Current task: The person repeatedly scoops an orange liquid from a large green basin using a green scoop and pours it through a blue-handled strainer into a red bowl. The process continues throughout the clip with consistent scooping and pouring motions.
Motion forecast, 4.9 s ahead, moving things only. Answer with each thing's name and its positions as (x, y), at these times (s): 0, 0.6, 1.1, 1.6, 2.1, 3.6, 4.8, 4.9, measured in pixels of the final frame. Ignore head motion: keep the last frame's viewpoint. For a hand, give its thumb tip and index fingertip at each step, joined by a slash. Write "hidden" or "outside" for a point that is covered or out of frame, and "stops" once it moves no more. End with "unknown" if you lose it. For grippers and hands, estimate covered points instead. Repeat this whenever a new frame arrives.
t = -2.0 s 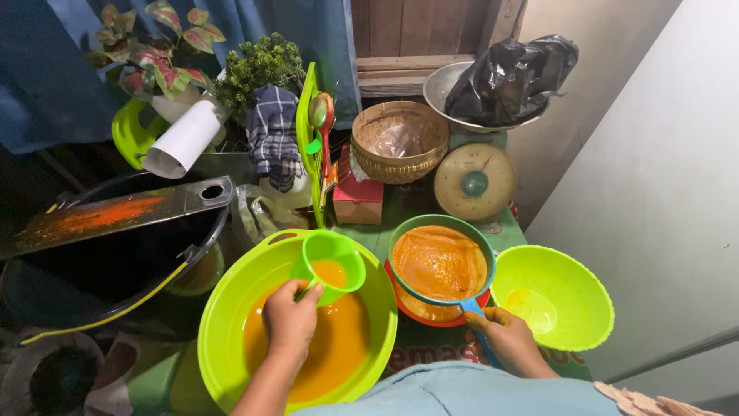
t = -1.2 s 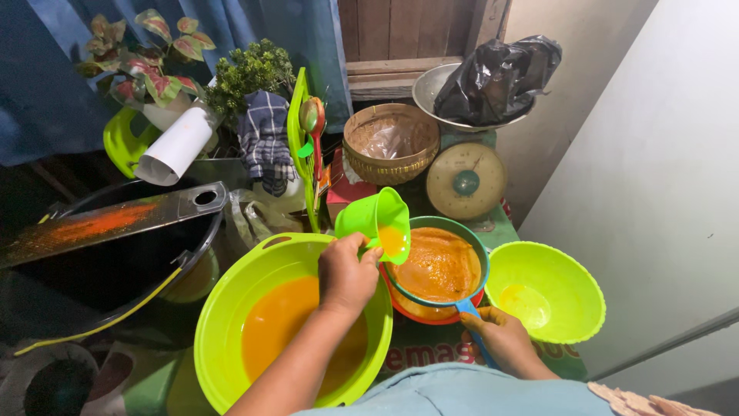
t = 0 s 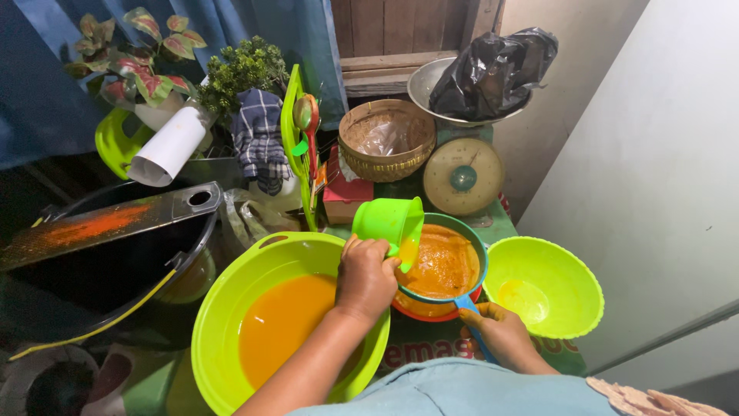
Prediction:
small green plastic scoop cup: (390, 228) (401, 222) (388, 225) (287, 284) (262, 320) (366, 228) (388, 228) (389, 229)
left hand: (395, 261)/(389, 257) (398, 266)/(400, 263) (389, 261)/(385, 257) (294, 306)/(282, 306) (281, 348)/(277, 346) (366, 253)/(357, 249) (393, 258)/(382, 260) (392, 258)/(383, 259)

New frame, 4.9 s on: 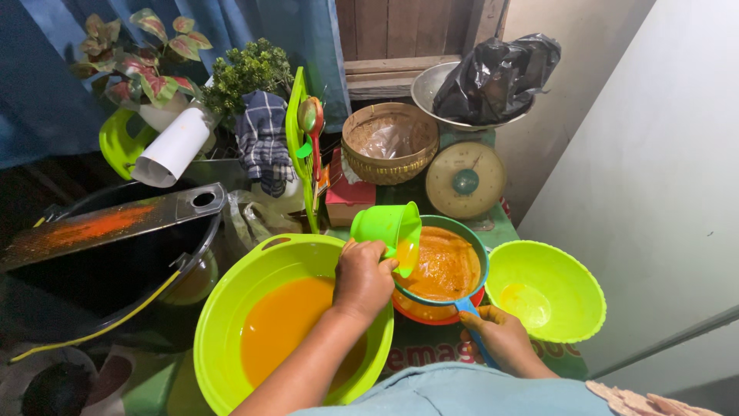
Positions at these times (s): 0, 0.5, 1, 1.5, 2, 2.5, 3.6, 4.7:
small green plastic scoop cup: (389, 232) (393, 228) (408, 224) (338, 237) (250, 322) (298, 321) (357, 255) (368, 243)
left hand: (393, 262)/(384, 263) (397, 262)/(392, 260) (397, 267)/(404, 267) (339, 266)/(327, 261) (270, 347)/(263, 349) (312, 343)/(303, 340) (341, 265)/(337, 274) (338, 226)/(331, 236)

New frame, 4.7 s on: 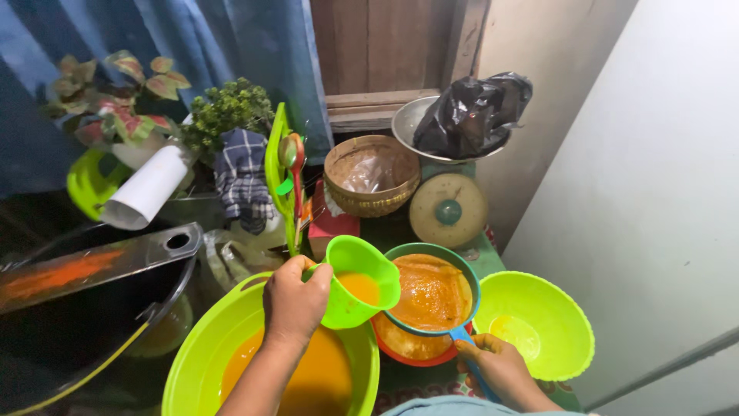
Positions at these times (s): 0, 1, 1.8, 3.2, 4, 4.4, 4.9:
small green plastic scoop cup: (356, 282) (365, 266) (372, 263) (376, 259) (378, 258) stops
left hand: (324, 265)/(317, 275) (357, 228)/(341, 235) (367, 223)/(350, 231) (374, 217)/(357, 224) (378, 217)/(361, 224) (383, 216)/(364, 223) (386, 220)/(369, 221)

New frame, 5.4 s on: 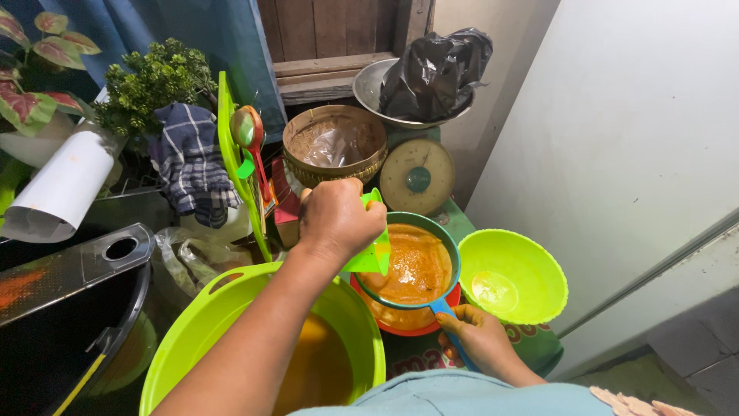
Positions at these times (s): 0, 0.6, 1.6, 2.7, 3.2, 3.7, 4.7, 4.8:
small green plastic scoop cup: (372, 245) (386, 216) (369, 224) (226, 359) (277, 357) (300, 315) (340, 236) (340, 236)
left hand: (370, 204)/(357, 207) (384, 224)/(373, 221) (375, 245)/(361, 241) (256, 388)/(245, 386) (283, 377)/(268, 378) (281, 326)/(280, 341) (337, 244)/(326, 247) (341, 246)/(329, 246)

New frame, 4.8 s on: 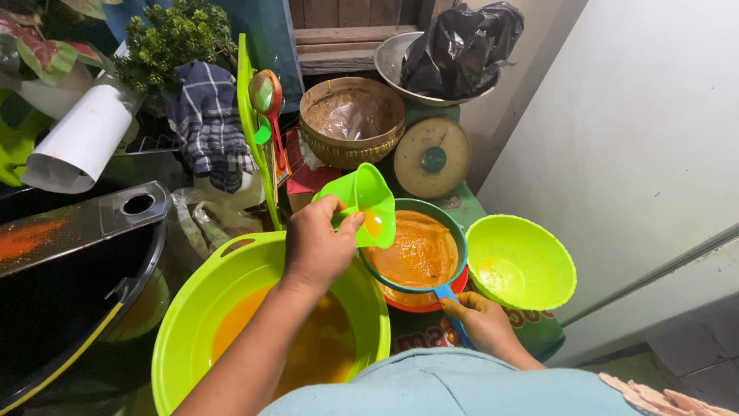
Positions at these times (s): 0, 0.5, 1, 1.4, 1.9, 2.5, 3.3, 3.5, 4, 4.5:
small green plastic scoop cup: (358, 206) (374, 206) (378, 204) (381, 209) (385, 207) (387, 204) (387, 206) (388, 204) (391, 199) (398, 198)
blue-handled strainer: (413, 246) (413, 244) (418, 235) (418, 233) (413, 229) stops
left hand: (359, 215)/(346, 216) (379, 220)/(364, 215) (386, 218)/(369, 216) (392, 222)/(374, 221) (395, 217)/(379, 219) (399, 213)/(383, 215) (400, 216)/(383, 217) (401, 215)/(384, 217) (406, 216)/(390, 217) (414, 223)/(401, 220)
right hand: (443, 302)/(444, 309) (443, 298)/(444, 305) (454, 286)/(456, 294) (459, 278)/(463, 286) (458, 270)/(461, 276) (458, 264)/(463, 273) (457, 265)/(459, 272) stops

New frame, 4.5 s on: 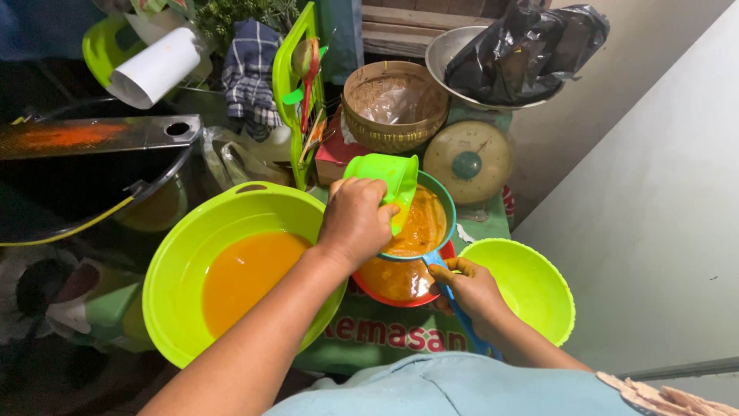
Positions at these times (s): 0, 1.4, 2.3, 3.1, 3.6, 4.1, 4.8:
small green plastic scoop cup: (386, 183) (341, 190) (232, 255) (288, 263) (309, 204) (350, 167) (370, 163)
left hand: (394, 210)/(383, 203) (324, 210)/(317, 214) (252, 283)/(244, 284) (279, 268)/(273, 279) (294, 215)/(289, 224) (338, 182)/(329, 186) (372, 180)/(358, 179)
right hand: (433, 267)/(433, 274) (431, 279)/(433, 287) (436, 281)/(439, 292) (437, 276)/(439, 285) stops

